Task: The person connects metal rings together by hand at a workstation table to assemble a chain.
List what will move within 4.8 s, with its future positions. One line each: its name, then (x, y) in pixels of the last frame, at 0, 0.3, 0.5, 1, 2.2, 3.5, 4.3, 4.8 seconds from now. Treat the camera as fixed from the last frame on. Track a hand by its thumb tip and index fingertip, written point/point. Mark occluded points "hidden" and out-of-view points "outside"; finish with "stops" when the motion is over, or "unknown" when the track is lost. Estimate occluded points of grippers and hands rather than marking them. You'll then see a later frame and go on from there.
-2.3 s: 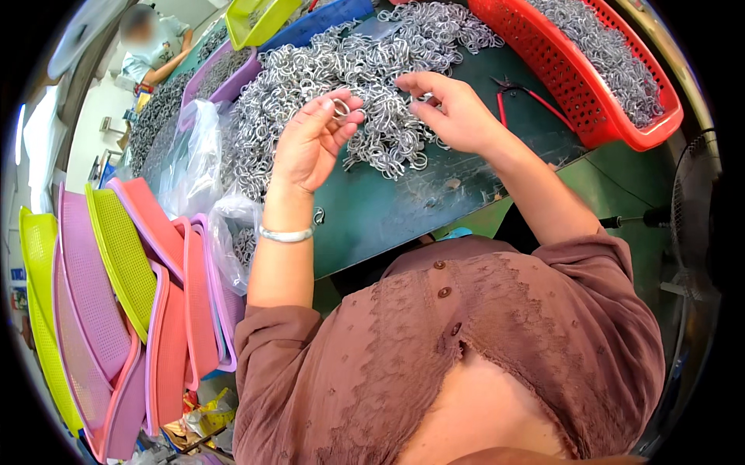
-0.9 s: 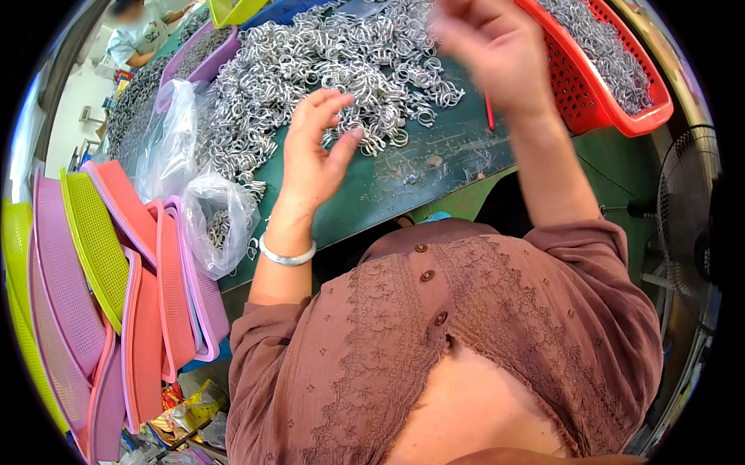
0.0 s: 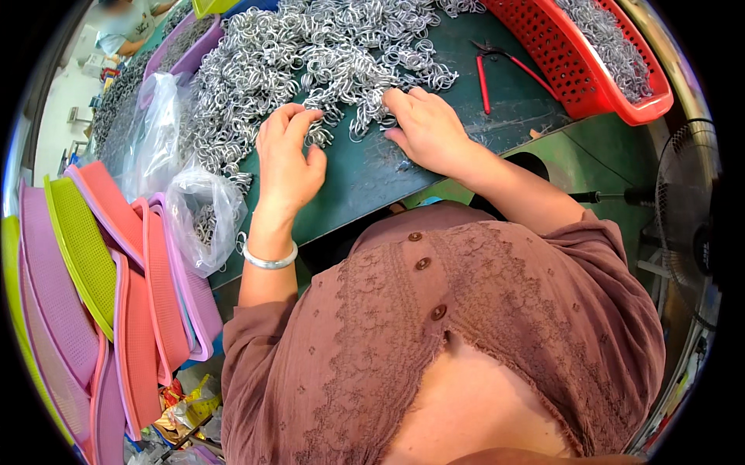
small cluster of linked silver rings: hidden hidden hidden hidden hidden (363, 35) (344, 84) (339, 97)
left hand: (315, 142)/(319, 115) (364, 132)/(357, 121) (356, 129)/(354, 122) (368, 134)/(384, 116) (325, 94)/(328, 88) (330, 107)/(322, 91) (318, 84)/(318, 86) (323, 100)/(326, 85)
right hand: (393, 133)/(392, 106) (403, 127)/(402, 113) (414, 118)/(414, 110) (408, 103)/(403, 100) outside (370, 32)/(360, 23) (348, 103)/(347, 68) (359, 93)/(346, 75)

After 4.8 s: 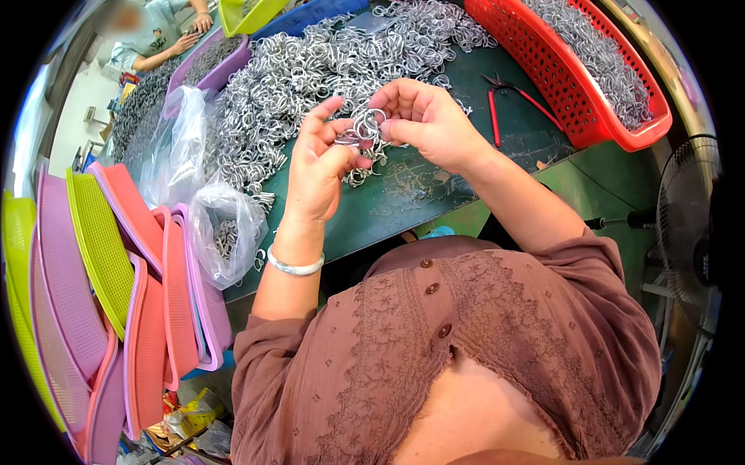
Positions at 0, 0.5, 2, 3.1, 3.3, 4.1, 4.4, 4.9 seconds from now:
small cluster of linked silver rings: (364, 128) (372, 128) (372, 131) (375, 138) (373, 138) (367, 146) (370, 148) (372, 149)
left hand: (350, 130)/(353, 116) (366, 134)/(366, 125) (375, 145)/(368, 126) (344, 125)/(378, 138) (348, 124)/(378, 135) (358, 131)/(375, 150) (363, 132)/(381, 152) (352, 127)/(383, 142)
right hand: (383, 125)/(372, 108) (388, 124)/(376, 111) (393, 129)/(385, 110) (398, 119)/(386, 105) (396, 122)/(383, 109) (390, 124)/(363, 109) (390, 128)/(363, 117) (395, 141)/(390, 131)

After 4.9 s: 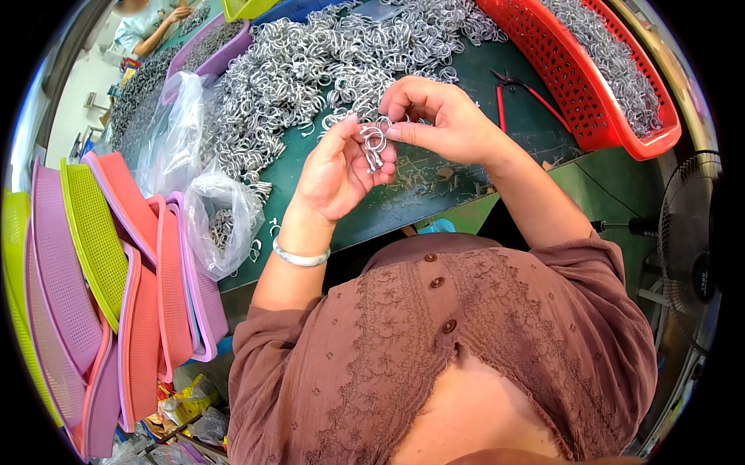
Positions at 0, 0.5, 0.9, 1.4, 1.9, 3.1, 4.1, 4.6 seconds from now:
small cluster of linked silver rings: (374, 141) (371, 138) (369, 139) (371, 137) (374, 134) (382, 126) hidden hidden
left hand: (353, 117)/(385, 134) (379, 141)/(371, 130) (381, 141)/(373, 132) (388, 143)/(375, 126) (381, 141)/(374, 124) (365, 138)/(373, 117) (361, 162)/(355, 130) (335, 164)/(333, 139)
right hand: (398, 133)/(393, 122) (391, 138)/(379, 121) (391, 136)/(383, 127) (391, 134)/(386, 127) (392, 134)/(389, 128) (399, 115)/(397, 113) (605, 4)/outside (441, 128)/(435, 114)

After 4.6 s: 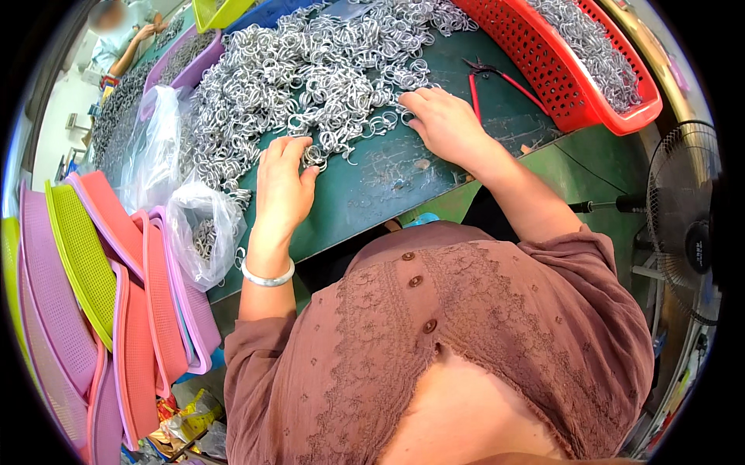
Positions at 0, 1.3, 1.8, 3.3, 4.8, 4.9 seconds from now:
short strand of linked silver rings: (382, 122) (386, 137) (422, 108) hidden hidden hidden
left hand: (311, 166)/(307, 141) (377, 148)/(375, 113) (361, 152)/(362, 117) (337, 99)/(289, 55) (295, 103)/(300, 116) (297, 107)/(302, 119)
right hand: (416, 121)/(408, 108) (395, 165)/(396, 123) (444, 109)/(429, 85) (338, 10)/(293, 1) (352, 38)/(326, 24) (352, 42)/(326, 27)

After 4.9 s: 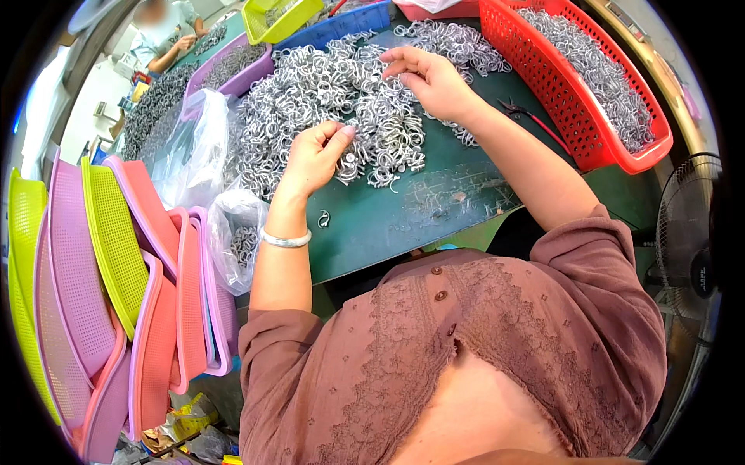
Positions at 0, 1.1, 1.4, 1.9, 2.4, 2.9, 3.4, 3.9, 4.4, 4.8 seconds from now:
left hand: (349, 131)/(351, 143) (324, 139)/(341, 139) (322, 139)/(349, 141) (342, 139)/(360, 137) (332, 131)/(355, 139) (344, 133)/(360, 137) (340, 129)/(361, 135) (343, 138)/(352, 131) (333, 132)/(355, 129) (340, 128)/(357, 135)
right hand: (404, 76)/(383, 59) (373, 136)/(360, 112) (373, 135)/(356, 100) (375, 134)/(352, 108) (370, 138)/(349, 97) (376, 135)/(348, 100) (379, 132)/(350, 101) (386, 143)/(353, 101) (370, 137)/(357, 107) (369, 131)/(356, 98)

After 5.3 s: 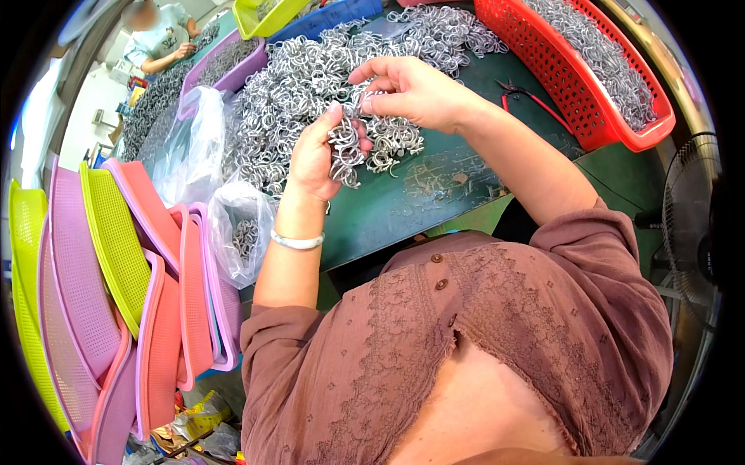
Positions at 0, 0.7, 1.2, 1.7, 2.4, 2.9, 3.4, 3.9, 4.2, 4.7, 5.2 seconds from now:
large bunch of linked silver rings: (347, 144) (349, 141) (351, 134) (350, 134) (353, 141) (355, 139) (360, 136) (356, 137) (356, 138) (364, 138) (360, 130)
left hand: (333, 105)/(354, 119) (336, 101)/(361, 118) (336, 96)/(361, 115) (333, 94)/(357, 117) (340, 102)/(364, 121) (338, 100)/(373, 121) (349, 105)/(374, 123) (347, 101)/(372, 122) (347, 100)/(365, 117) (353, 104)/(369, 115) (357, 97)/(370, 111)
right hand: (364, 106)/(351, 86) (371, 101)/(348, 80) (373, 109)/(359, 74) (374, 99)/(360, 65) (393, 100)/(367, 73) (396, 98)/(369, 63) (396, 99)/(367, 78) (398, 104)/(361, 79) (398, 105)/(362, 79) (398, 101)/(361, 76) (398, 89)/(363, 64)

